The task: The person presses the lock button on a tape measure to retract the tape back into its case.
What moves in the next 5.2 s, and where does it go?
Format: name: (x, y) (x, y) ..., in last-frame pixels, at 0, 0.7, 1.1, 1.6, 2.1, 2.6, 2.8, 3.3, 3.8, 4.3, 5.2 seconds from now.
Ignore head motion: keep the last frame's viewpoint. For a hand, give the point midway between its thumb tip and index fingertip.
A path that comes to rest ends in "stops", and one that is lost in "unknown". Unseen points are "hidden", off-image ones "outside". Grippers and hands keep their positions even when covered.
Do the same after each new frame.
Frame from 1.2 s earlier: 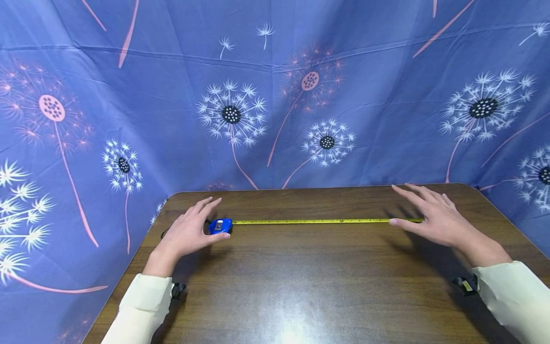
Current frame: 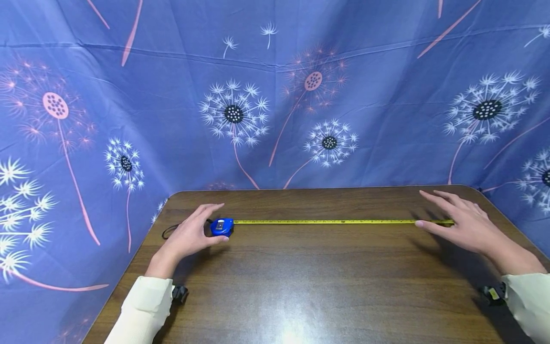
left hand: (229, 223) (229, 226) (229, 226) (230, 227) (231, 228) (230, 229) (229, 230) (229, 232) stops
right hand: (429, 208) (443, 213) (448, 215) (451, 220) (453, 223) (454, 224) (453, 224) (452, 227) (453, 228) (456, 228) (464, 229)

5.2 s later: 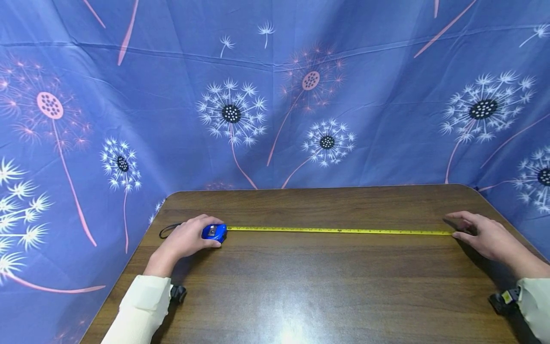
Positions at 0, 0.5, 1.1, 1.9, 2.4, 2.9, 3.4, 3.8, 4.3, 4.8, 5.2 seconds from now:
blue tape measure: (215, 232) (213, 231) (209, 225) (204, 220) (202, 217) (199, 216) stops
left hand: (225, 235) (223, 233) (219, 226) (214, 222) (211, 219) stops
right hand: (461, 228) (459, 228) (461, 218) (460, 212) (462, 208) (462, 203) stops

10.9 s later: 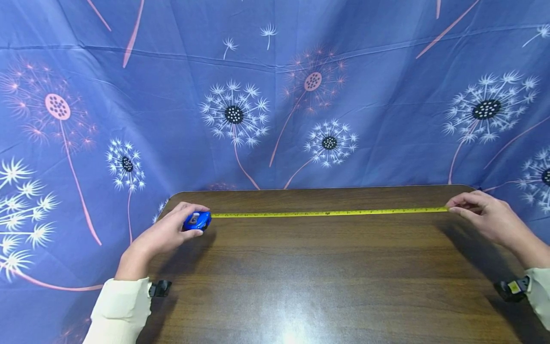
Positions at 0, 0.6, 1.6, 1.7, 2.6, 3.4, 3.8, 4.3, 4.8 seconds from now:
right hand: (460, 210) (455, 214) (446, 214) (446, 214) (436, 215) (428, 213) (424, 212) (422, 213) (418, 213)

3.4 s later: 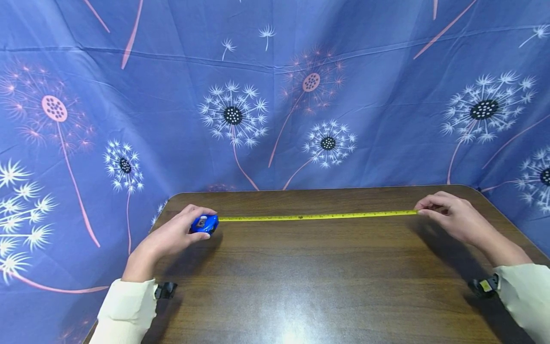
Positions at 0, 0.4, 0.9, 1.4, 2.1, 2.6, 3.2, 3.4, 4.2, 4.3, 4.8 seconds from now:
right hand: (427, 213) (423, 212) (421, 213) (417, 213) (412, 214) (408, 214) (405, 215) (404, 216) (401, 213) (400, 213) (396, 215)

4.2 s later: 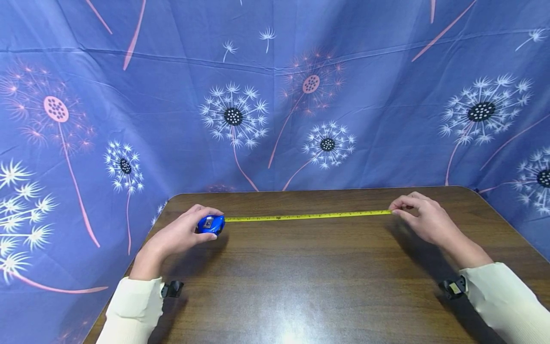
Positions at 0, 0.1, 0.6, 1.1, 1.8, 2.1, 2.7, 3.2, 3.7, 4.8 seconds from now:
right hand: (400, 213) (399, 213) (395, 215) (393, 216) (388, 218) (387, 219) (383, 219) (380, 219) (375, 220) (367, 221)

